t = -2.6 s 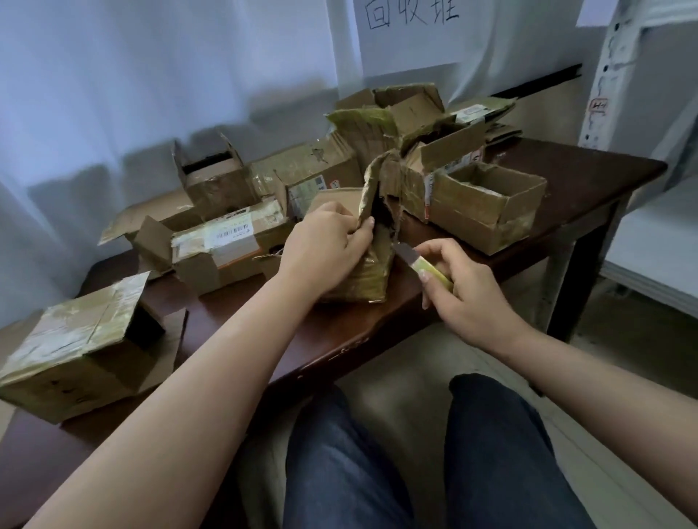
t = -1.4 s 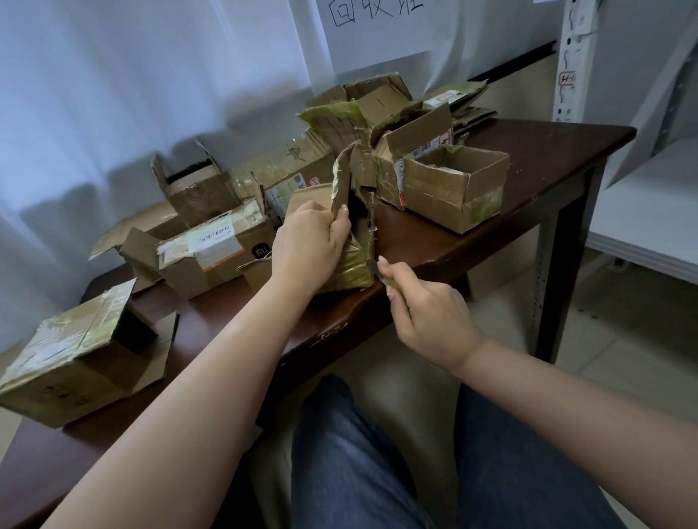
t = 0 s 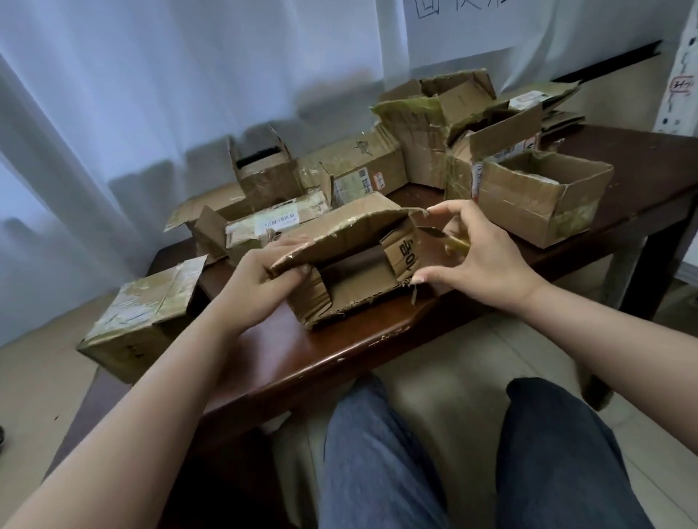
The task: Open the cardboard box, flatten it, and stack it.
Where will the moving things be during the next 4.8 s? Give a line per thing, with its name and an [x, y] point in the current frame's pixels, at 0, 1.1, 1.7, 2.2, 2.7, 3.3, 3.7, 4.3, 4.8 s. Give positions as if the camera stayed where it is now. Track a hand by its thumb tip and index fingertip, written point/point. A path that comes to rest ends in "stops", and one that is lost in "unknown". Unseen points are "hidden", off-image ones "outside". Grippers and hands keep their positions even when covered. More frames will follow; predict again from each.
small brown cardboard box with torn edges: [351, 260] [343, 254] [357, 266] [359, 253] [351, 287] [357, 290] [369, 294] [354, 294] [351, 299]
yellow utility knife: [455, 240] [415, 214] [447, 229] [473, 186] [460, 203] [446, 220] [439, 230] [431, 229] [429, 232]
left hand: [312, 267]/[320, 274] [334, 261]/[304, 261] [306, 302]/[307, 251] [287, 293]/[312, 257] [256, 306]/[306, 264] [258, 309]/[310, 266] [270, 311]/[321, 268] [274, 303]/[308, 271] [274, 305]/[309, 270]
right hand: [413, 277]/[428, 212] [367, 252]/[414, 192] [418, 234]/[428, 226] [454, 179]/[463, 222] [405, 178]/[391, 223] [384, 195]/[395, 238] [409, 208]/[413, 244] [445, 171]/[392, 242] [419, 225]/[409, 259]

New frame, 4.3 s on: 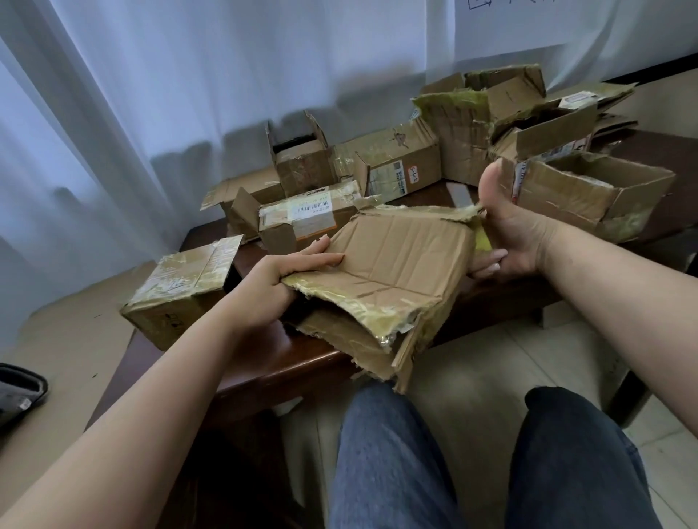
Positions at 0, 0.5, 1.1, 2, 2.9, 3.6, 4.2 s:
small brown cardboard box with torn edges: [387, 284] [385, 288] [411, 257] [430, 194] [366, 173] [379, 188] [382, 173]
yellow utility knife: [474, 224] [472, 226] [512, 174] [563, 45] [467, 128] hidden hidden
left hand: [306, 286]/[342, 258] [306, 289]/[344, 257] [349, 228]/[350, 260] [364, 191]/[305, 139] [338, 196]/[285, 137] [346, 218]/[302, 161] [352, 212]/[306, 154]
right hand: [497, 164]/[430, 235] [464, 218]/[448, 253] [466, 202]/[465, 194] [499, 48]/[504, 75] [421, 154]/[433, 160] [421, 141]/[444, 161] [425, 136]/[438, 148]

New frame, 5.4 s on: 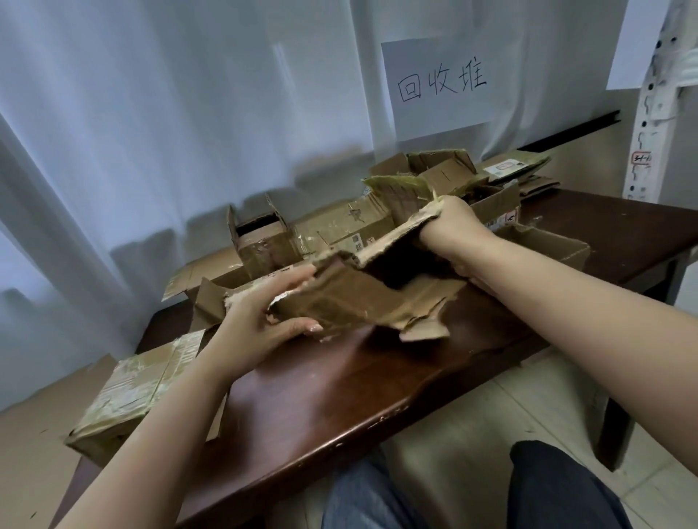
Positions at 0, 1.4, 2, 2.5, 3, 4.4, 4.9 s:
small brown cardboard box with torn edges: [365, 284] [350, 253] [410, 108] [503, 98] [485, 142] [477, 159] [475, 177]
yellow utility knife: hidden [433, 210] [515, 73] [577, 86] [532, 130] [492, 169] [494, 186]
left hand: [321, 324]/[318, 270] [290, 271]/[279, 266] [366, 113]/[361, 130] [464, 106]/[459, 95] [467, 166]/[452, 143] [474, 173]/[465, 154] [459, 207]/[447, 193]
right hand: [414, 228]/[411, 231] [392, 225]/[402, 219] [481, 97]/[490, 86] [548, 95]/[568, 84] [516, 137]/[528, 129] [507, 167]/[478, 166] [509, 183]/[474, 179]

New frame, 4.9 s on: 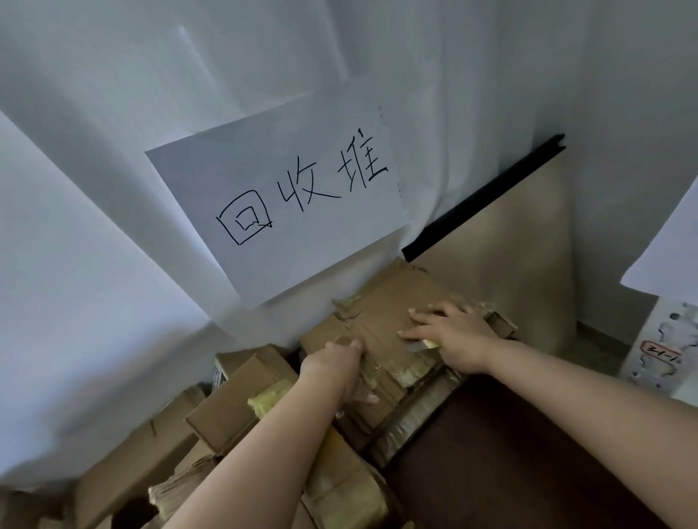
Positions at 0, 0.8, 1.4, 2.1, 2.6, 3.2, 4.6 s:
yellow-taped cardboard box with shipping label: [300, 447] [284, 492] [266, 508] hidden outside outside hidden
yellow utility knife: [425, 345] [366, 340] [269, 439] hidden hidden hidden outside
left hand: [376, 401]/[357, 344] [266, 381]/[256, 332] [175, 470]/[151, 438] unknown
right hand: [448, 340]/[394, 327] [351, 342]/[353, 354] [285, 452]/[291, 466] unknown

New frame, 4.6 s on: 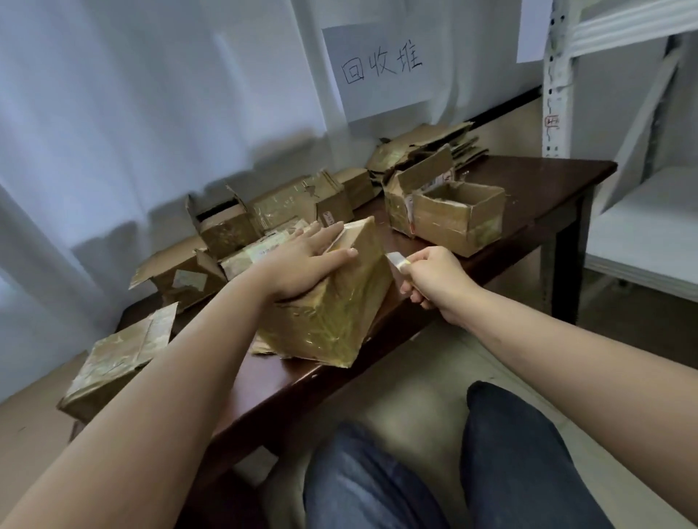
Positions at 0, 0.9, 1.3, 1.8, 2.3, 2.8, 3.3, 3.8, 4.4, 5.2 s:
yellow-taped cardboard box with shipping label: [325, 297] [327, 297] [324, 296] [323, 297] [323, 296] [365, 269] [368, 268] [369, 269] [349, 275] [315, 297]
yellow utility knife: [402, 267] [396, 266] [364, 311] [387, 344] [407, 301] [443, 261] [447, 271] [437, 288] [466, 258] [402, 277]
left hand: [357, 251]/[345, 221] [353, 249]/[347, 223] [352, 249]/[345, 225] [353, 249]/[345, 225] [304, 340]/[325, 253] [381, 246]/[369, 219] [384, 255]/[372, 219] [384, 256]/[370, 220] [324, 299]/[335, 246] [343, 292]/[347, 237]
right hand: [406, 266]/[397, 271] [394, 265]/[391, 265] [362, 306]/[363, 325] [361, 335]/[364, 345] [387, 288]/[380, 289] [439, 256]/[439, 259] [432, 262]/[431, 252] [436, 289]/[439, 285] [460, 254]/[463, 248] [394, 271]/[396, 275]

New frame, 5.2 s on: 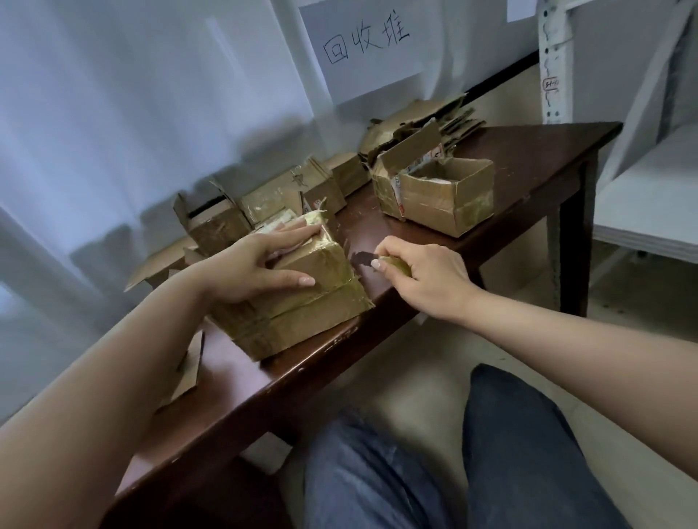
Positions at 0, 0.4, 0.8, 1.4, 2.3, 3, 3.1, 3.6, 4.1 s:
yellow-taped cardboard box with shipping label: [292, 289] [294, 291] [293, 291] [292, 282] [296, 282] [285, 274] [285, 276] [286, 275] [285, 270]
yellow utility knife: [384, 263] [375, 264] [376, 284] [377, 263] [336, 280] [328, 254] [328, 256] [338, 258] [346, 292]
left hand: [319, 282]/[325, 225] [314, 282]/[325, 224] [318, 274]/[330, 226] [280, 293]/[267, 230] [284, 310]/[261, 266] [260, 277]/[244, 243] [259, 280]/[247, 235] [263, 300]/[267, 269] [232, 245]/[238, 257]
right hand: [375, 256]/[378, 261] [370, 260]/[372, 261] [382, 282]/[386, 283] [376, 256]/[385, 259] [329, 286]/[307, 234] [312, 267]/[301, 206] [311, 271]/[303, 213] [319, 267]/[326, 242] [321, 295]/[323, 276]

